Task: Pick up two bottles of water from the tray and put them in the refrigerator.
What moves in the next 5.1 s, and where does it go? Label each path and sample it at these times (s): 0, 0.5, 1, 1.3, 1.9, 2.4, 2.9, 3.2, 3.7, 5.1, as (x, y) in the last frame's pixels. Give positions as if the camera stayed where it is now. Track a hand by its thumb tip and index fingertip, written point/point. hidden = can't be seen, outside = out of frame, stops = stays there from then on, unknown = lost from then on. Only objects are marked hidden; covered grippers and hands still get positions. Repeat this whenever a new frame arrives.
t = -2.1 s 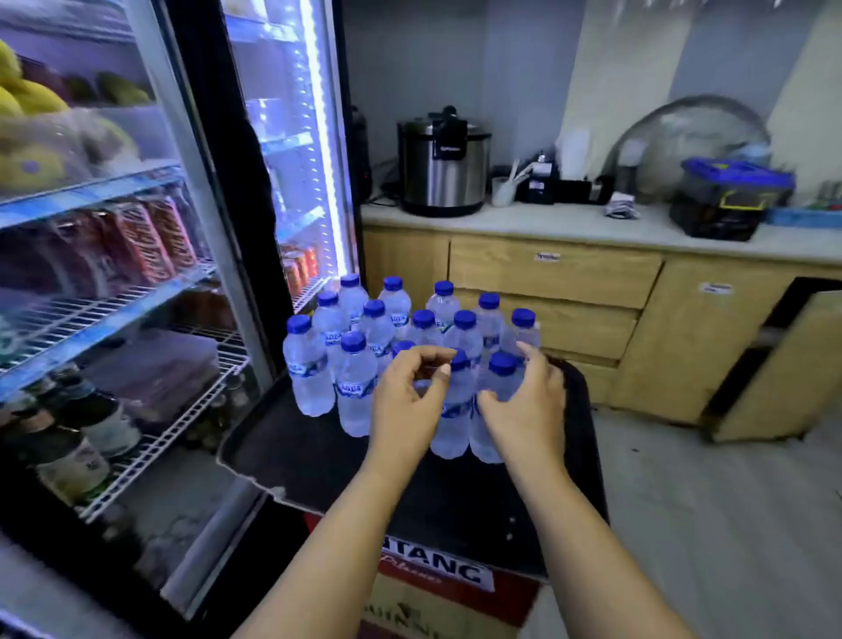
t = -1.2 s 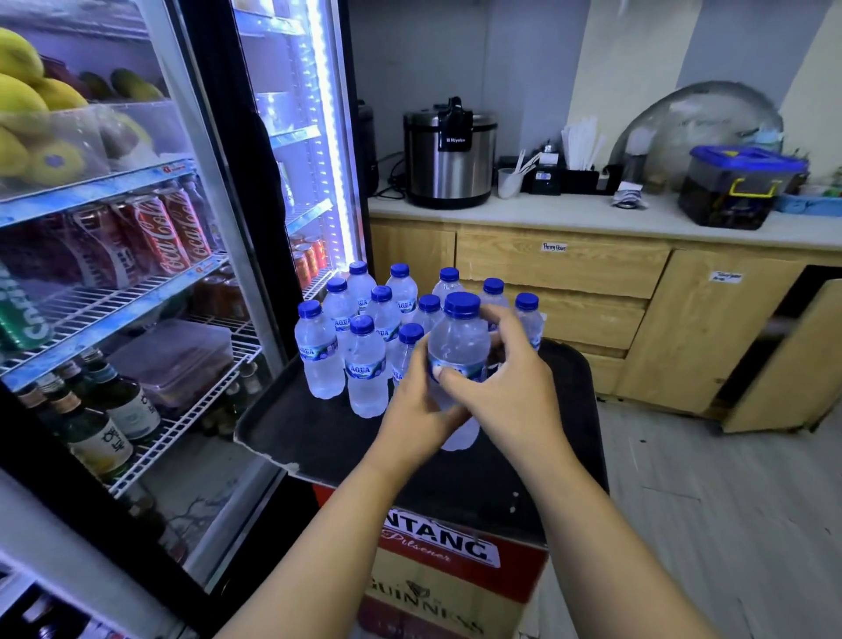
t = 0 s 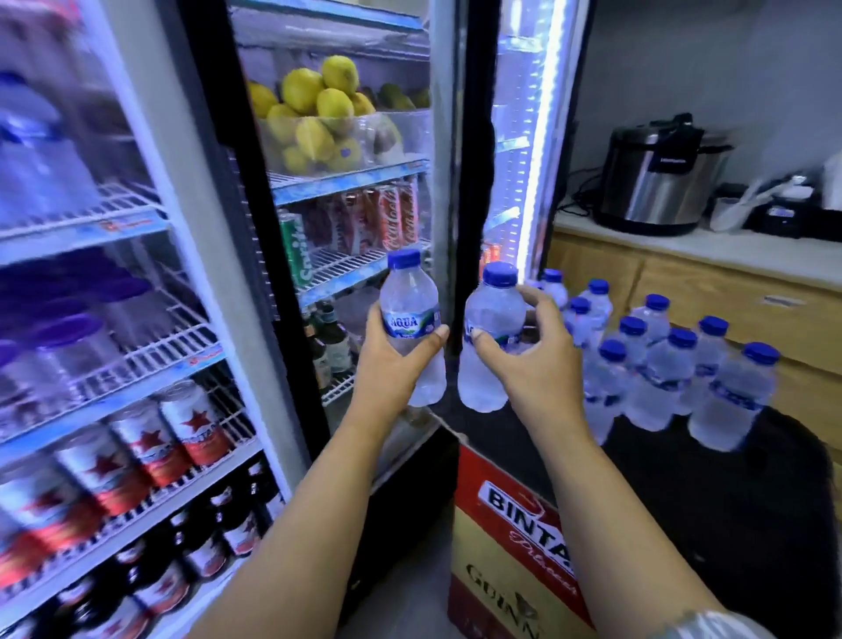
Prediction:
small water bottle with blue cap: (412, 327) outside outside outside outside outside outside outside outside outside
small water bottle with blue cap: (491, 337) (133, 248) outside outside outside outside outside outside outside outside
left hand: (445, 328)/(412, 296) (28, 237)/outside outside outside outside outside outside outside outside outside
right hand: (475, 331)/(506, 294) (100, 239)/(129, 192) outside outside outside outside outside outside outside outside

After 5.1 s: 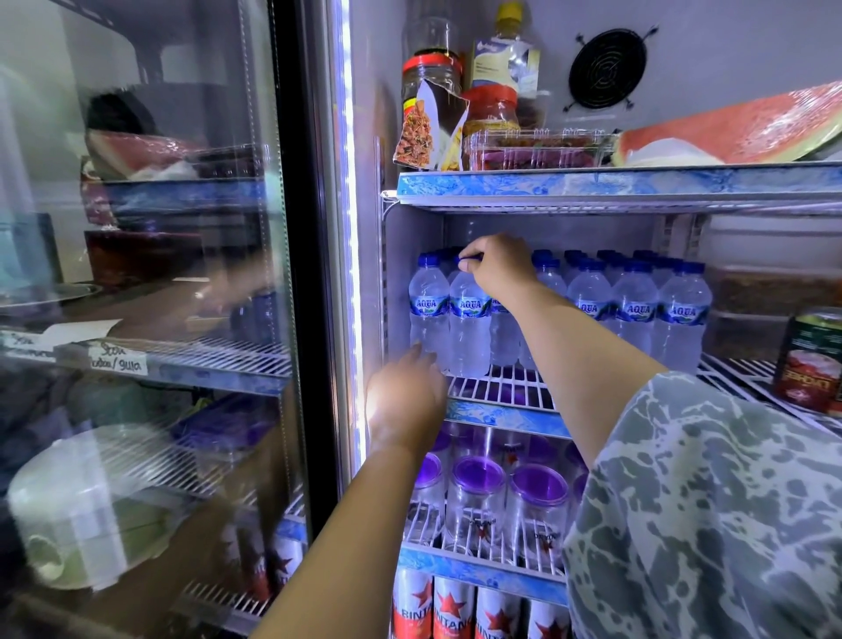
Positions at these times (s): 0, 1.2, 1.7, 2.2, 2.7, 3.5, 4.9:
left hand: (431, 364)/(431, 350) (428, 370)/(422, 395) (430, 367)/(426, 379) (431, 368)/(431, 371) (438, 368)/(443, 368) unknown
right hand: (466, 262)/(466, 258) (451, 272)/(472, 277) (447, 265)/(458, 270) (451, 264)/(461, 266) (485, 275)/(486, 261) unknown

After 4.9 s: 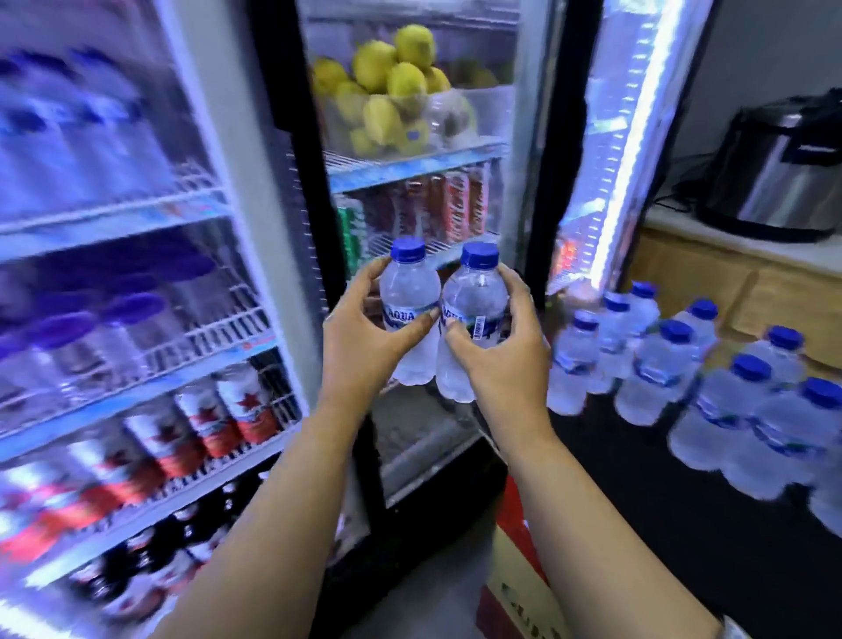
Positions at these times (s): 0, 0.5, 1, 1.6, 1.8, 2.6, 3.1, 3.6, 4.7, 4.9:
small water bottle with blue cap: (410, 312) outside outside outside outside outside outside outside stops
small water bottle with blue cap: (471, 321) (122, 183) outside outside outside outside outside outside outside outside
left hand: (436, 317)/(403, 264) (24, 146)/outside outside outside outside outside outside outside outside outside
right hand: (448, 320)/(487, 262) (90, 179)/(129, 127) outside outside outside outside outside outside outside outside

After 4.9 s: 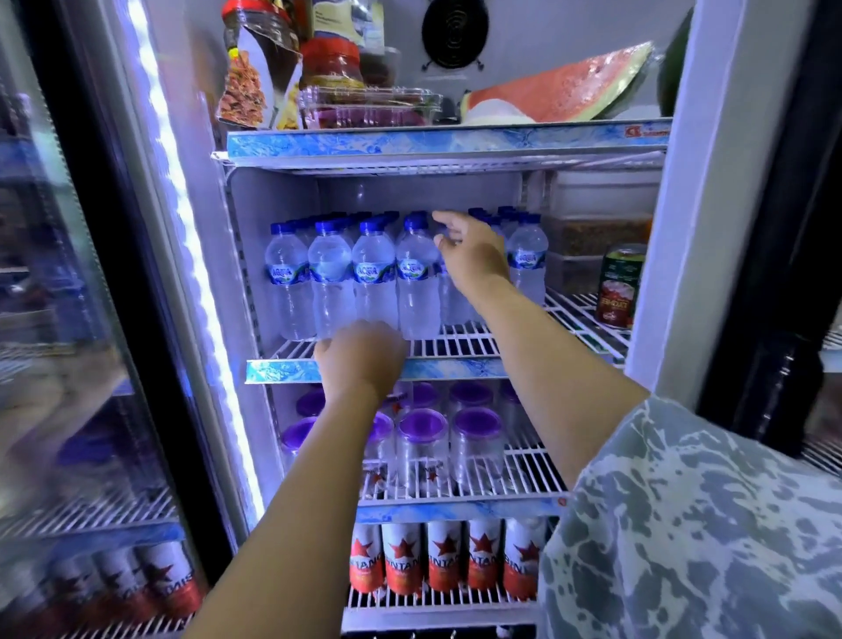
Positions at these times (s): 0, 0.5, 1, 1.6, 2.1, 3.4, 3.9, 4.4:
small water bottle with blue cap: hidden outside outside outside hidden outside (491, 310) (449, 263)
small water bottle with blue cap: hidden hidden hidden hidden hidden outside (606, 365) (508, 267)
left hand: (390, 330)/(391, 341) (794, 479)/(830, 481) outside outside unknown
right hand: (443, 236)/(436, 214) outside unknown

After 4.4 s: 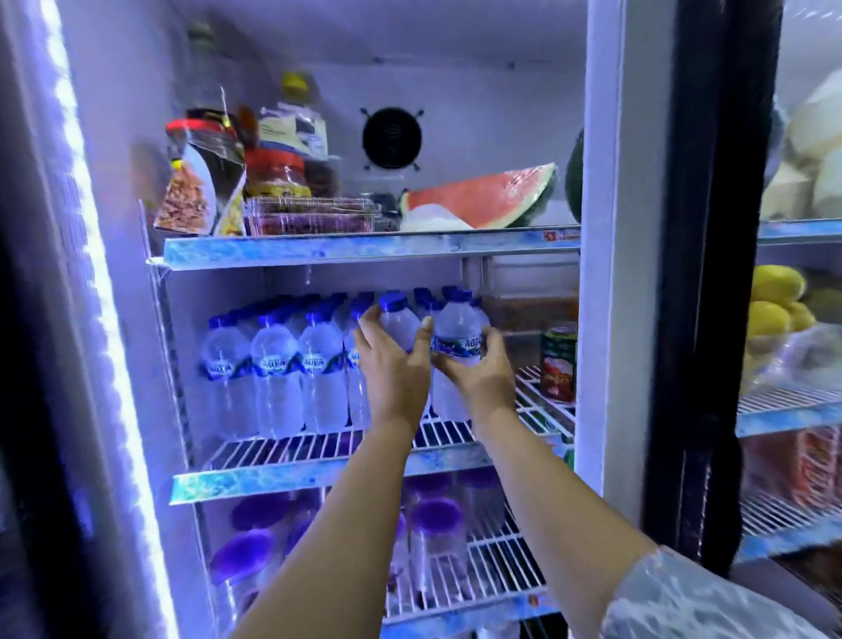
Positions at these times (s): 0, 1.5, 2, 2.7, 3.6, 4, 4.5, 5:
small water bottle with blue cap: (400, 356) (414, 370) (410, 367) stops
small water bottle with blue cap: (458, 354) (453, 370) (453, 370) (453, 370) (452, 361) (452, 359) (452, 360) (473, 372)
left hand: (428, 321)/(383, 310) (373, 394)/(369, 383) (362, 411)/(365, 438) (366, 409)/(363, 444) (414, 413)/(406, 447) (418, 414)/(408, 452) (416, 413)/(408, 451) (500, 418)/(512, 418)
right hand: (430, 352)/(461, 331) (405, 314)/(404, 307) (409, 310)/(397, 305) (400, 315)/(397, 306) (443, 307)/(440, 302) (441, 309)/(442, 301) (445, 313)/(444, 296) (565, 375)/(542, 360)

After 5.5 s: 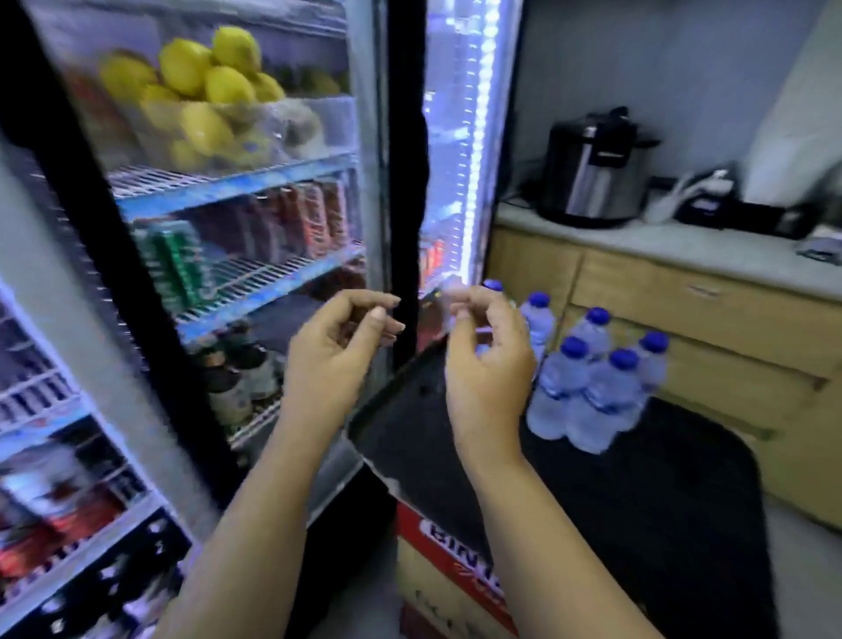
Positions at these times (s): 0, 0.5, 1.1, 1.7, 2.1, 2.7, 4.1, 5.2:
small water bottle with blue cap: (558, 389) (558, 389) (559, 386) (440, 372) outside outside outside outside
small water bottle with blue cap: (604, 402) (604, 402) (609, 399) (516, 377) (117, 318) outside outside outside
left hand: (381, 312)/(396, 307) (595, 377)/(576, 333) (584, 383)/(552, 345) (466, 361)/(433, 318) outside outside outside outside
right hand: (468, 316)/(450, 296) (615, 404)/(661, 374) (591, 398)/(630, 373) (501, 380)/(539, 340) (91, 333)/(127, 262) outside outside outside

